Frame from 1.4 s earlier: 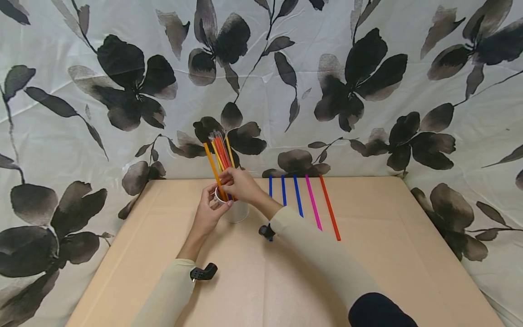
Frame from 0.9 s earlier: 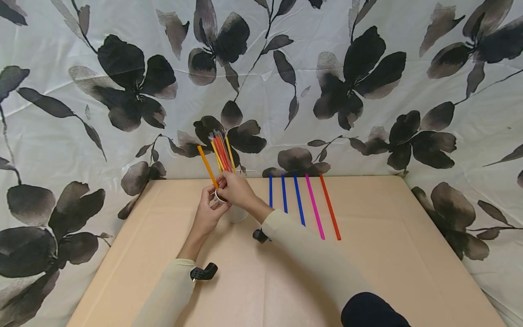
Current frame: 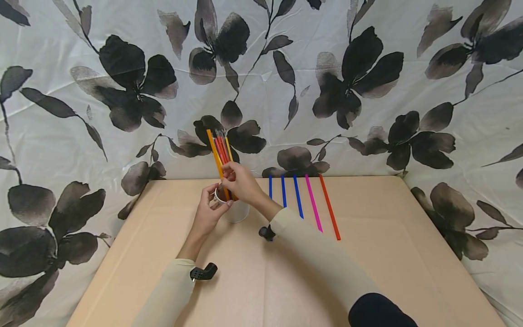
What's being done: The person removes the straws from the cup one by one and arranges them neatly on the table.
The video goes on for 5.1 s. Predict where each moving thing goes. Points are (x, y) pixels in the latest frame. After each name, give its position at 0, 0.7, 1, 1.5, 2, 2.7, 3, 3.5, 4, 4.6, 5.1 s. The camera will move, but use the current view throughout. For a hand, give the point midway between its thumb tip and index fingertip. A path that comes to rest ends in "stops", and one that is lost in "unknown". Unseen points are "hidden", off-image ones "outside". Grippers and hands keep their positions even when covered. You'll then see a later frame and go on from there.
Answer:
orange straw: (218, 163) (228, 154) (232, 150) (245, 143) (263, 146) (292, 158) (304, 164) (321, 171) (333, 179) (341, 193) (344, 200)
right hand: (219, 176) (226, 161) (229, 155) (242, 149) (261, 150) (291, 158) (304, 160) (321, 167) (332, 175) (340, 190) (343, 197)

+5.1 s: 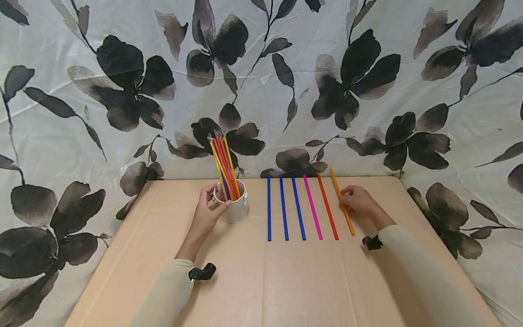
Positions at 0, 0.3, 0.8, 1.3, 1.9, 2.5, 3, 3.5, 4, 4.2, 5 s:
right hand: (340, 198) (340, 198) (339, 199) (340, 200) (337, 193) (318, 181) (302, 175) (278, 171) (256, 173) (248, 175) (221, 182)

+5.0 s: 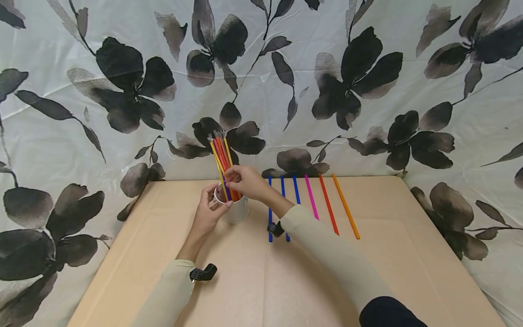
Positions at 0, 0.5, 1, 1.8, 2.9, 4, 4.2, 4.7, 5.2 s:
purple straw: (226, 181) (227, 178) (227, 170) (219, 171) (218, 173) (231, 162) (236, 157) (243, 152) (261, 152)
right hand: (223, 181) (222, 181) (228, 176) (217, 181) (218, 180) (229, 160) (232, 155) (241, 148) (259, 146)

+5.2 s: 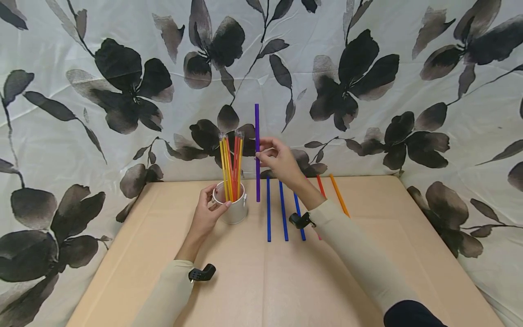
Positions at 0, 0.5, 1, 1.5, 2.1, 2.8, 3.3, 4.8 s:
purple straw: (257, 153) (275, 158) (290, 165) (306, 172) (324, 174) (341, 178) (349, 183) (355, 204)
right hand: (256, 147) (272, 152) (288, 158) (303, 165) (323, 166) (339, 169) (347, 173) (353, 195)

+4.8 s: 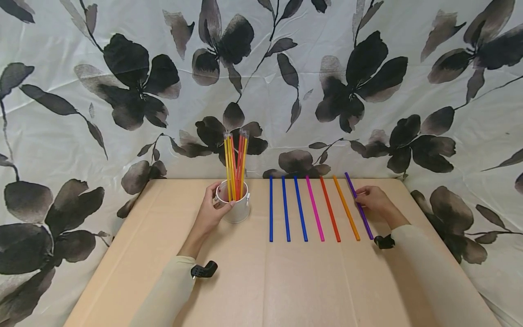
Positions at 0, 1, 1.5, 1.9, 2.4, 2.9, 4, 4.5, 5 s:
right hand: (357, 196) (358, 202) (358, 202) (360, 198) (362, 194) (350, 184) (302, 169) (284, 166) (269, 167)

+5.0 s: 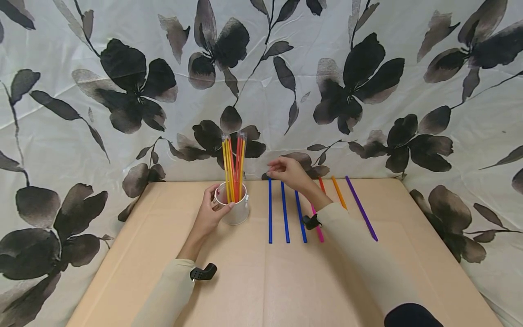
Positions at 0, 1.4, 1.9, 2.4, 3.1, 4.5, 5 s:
yellow straw in clear wrapper: (242, 168) (242, 168) (241, 170) (243, 168) (247, 163) (256, 156) (261, 166)
right hand: (267, 170) (240, 172) (237, 174) (240, 172) (244, 163) (255, 147) (259, 157)

